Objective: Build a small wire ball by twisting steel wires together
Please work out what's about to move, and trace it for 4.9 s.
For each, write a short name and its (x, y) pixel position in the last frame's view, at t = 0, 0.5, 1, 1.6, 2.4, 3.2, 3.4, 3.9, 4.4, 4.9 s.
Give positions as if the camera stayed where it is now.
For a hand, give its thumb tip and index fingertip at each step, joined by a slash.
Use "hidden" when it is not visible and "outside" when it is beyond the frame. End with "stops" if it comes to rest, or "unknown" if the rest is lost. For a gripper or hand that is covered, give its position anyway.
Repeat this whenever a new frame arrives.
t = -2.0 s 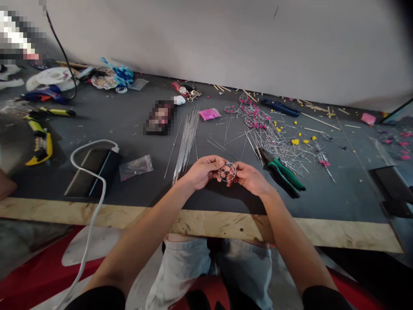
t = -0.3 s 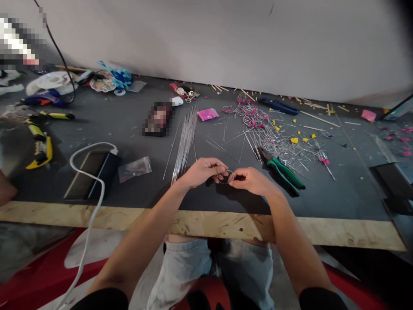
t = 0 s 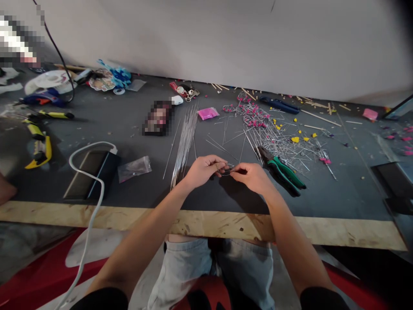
small steel wire ball: (227, 169) (227, 162) (224, 159) (228, 166) (231, 174) (230, 173) (228, 167) (230, 163) (231, 162) (230, 159)
left hand: (225, 164)/(227, 164) (222, 159)/(224, 158) (217, 153)/(219, 153) (222, 158)/(224, 158) (229, 168)/(228, 165) (231, 170)/(231, 160) (228, 163)/(225, 159) (227, 161)/(227, 160) (226, 161)/(229, 159) (224, 161)/(225, 159)
right hand: (232, 174)/(231, 175) (232, 163)/(232, 165) (235, 164)/(231, 159) (239, 172)/(234, 168) (237, 186)/(231, 176) (236, 182)/(233, 174) (236, 179)/(231, 170) (236, 160)/(235, 160) stops

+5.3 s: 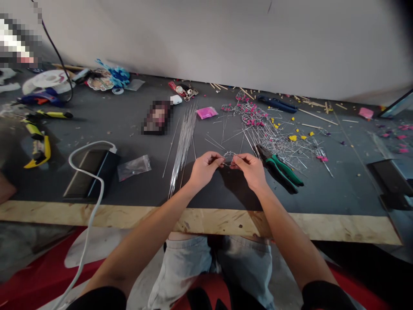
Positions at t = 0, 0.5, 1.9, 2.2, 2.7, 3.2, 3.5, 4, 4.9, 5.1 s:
small steel wire ball: (228, 158) (227, 159) (228, 159) (229, 161) (229, 163) (228, 162) (229, 161) (231, 164) (231, 166) (232, 168)
left hand: (223, 159)/(222, 159) (222, 157)/(224, 156) (222, 159)/(223, 157) (223, 160)/(223, 160) (228, 165)/(230, 161) (224, 161)/(226, 160) (224, 161)/(226, 160) (228, 166)/(232, 168) (229, 162)/(229, 168) (229, 164)/(228, 170)

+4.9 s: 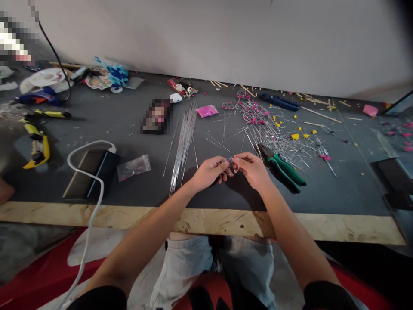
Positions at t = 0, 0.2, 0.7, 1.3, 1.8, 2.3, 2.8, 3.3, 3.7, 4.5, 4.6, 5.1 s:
small steel wire ball: (232, 166) (233, 168) (231, 175) (230, 177) (229, 176) (228, 176) (228, 171) (228, 162) (229, 162) (229, 165) (230, 167) (229, 169)
left hand: (230, 162)/(230, 168) (230, 164)/(229, 170) (231, 169)/(230, 176) (232, 172)/(229, 177) (230, 173)/(228, 179) (229, 173)/(226, 178) (228, 167)/(227, 171) (224, 158)/(223, 159) (225, 157)/(223, 159) (226, 160)/(222, 162) stops
right hand: (235, 160)/(235, 158) (238, 161)/(234, 161) (238, 167)/(236, 170) (236, 171)/(234, 172) (234, 172)/(234, 172) (230, 175)/(232, 172) (231, 169)/(231, 166) (235, 162)/(237, 159) (234, 163)/(238, 161) (232, 169)/(236, 164) (231, 171)/(232, 169) (238, 174)/(229, 177)

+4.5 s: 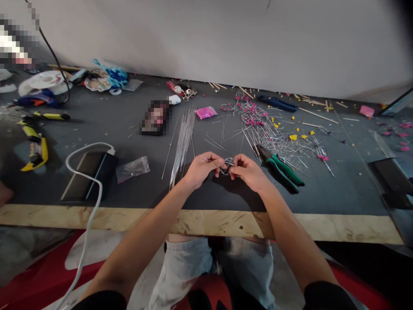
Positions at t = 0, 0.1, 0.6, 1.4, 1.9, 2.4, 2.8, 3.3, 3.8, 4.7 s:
right hand: (230, 170)/(234, 165) (230, 172)/(230, 170) (237, 175)/(228, 178) (232, 169)/(238, 171) (232, 160)/(235, 162) (234, 158)/(233, 158) (231, 161)/(231, 158) (233, 159)/(232, 158) (232, 156)/(229, 157) (235, 155)/(234, 156)

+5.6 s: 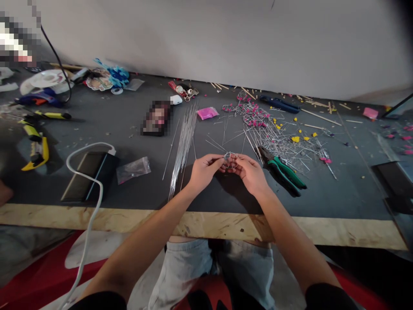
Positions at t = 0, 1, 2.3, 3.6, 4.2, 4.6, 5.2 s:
small steel wire ball: (229, 160) (230, 164) (227, 168) (232, 173) (230, 164) (230, 165) (233, 172)
left hand: (224, 159)/(225, 158) (224, 161)/(224, 161) (222, 164)/(224, 164) (225, 169)/(225, 168) (224, 164)/(226, 162) (224, 162)/(224, 161) (228, 169)/(228, 168)
right hand: (237, 159)/(233, 156) (243, 164)/(238, 160) (233, 171)/(234, 167) (238, 176)/(237, 179) (236, 163)/(238, 165) (244, 167)/(240, 166) (244, 172)/(235, 160)

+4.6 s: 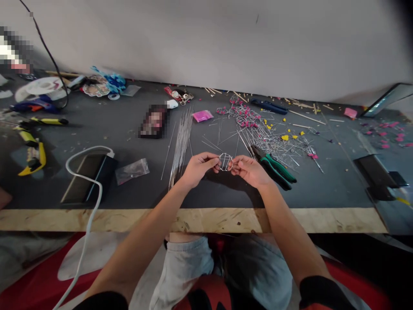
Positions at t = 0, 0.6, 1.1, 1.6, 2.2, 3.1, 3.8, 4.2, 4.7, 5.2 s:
left hand: (219, 160)/(219, 159) (223, 166)/(223, 165) (223, 166)/(222, 167) (224, 166)/(224, 166) (224, 166)/(223, 164) (222, 163)/(221, 162) (221, 160)/(221, 159) (221, 161)/(224, 159) (220, 158)/(220, 159) (220, 160)/(220, 159)
right hand: (237, 163)/(234, 162) (238, 167)/(229, 157) (235, 165)/(226, 159) (233, 162)/(226, 156) (234, 161)/(228, 164) (232, 160)/(234, 167) (226, 160)/(224, 158) stops

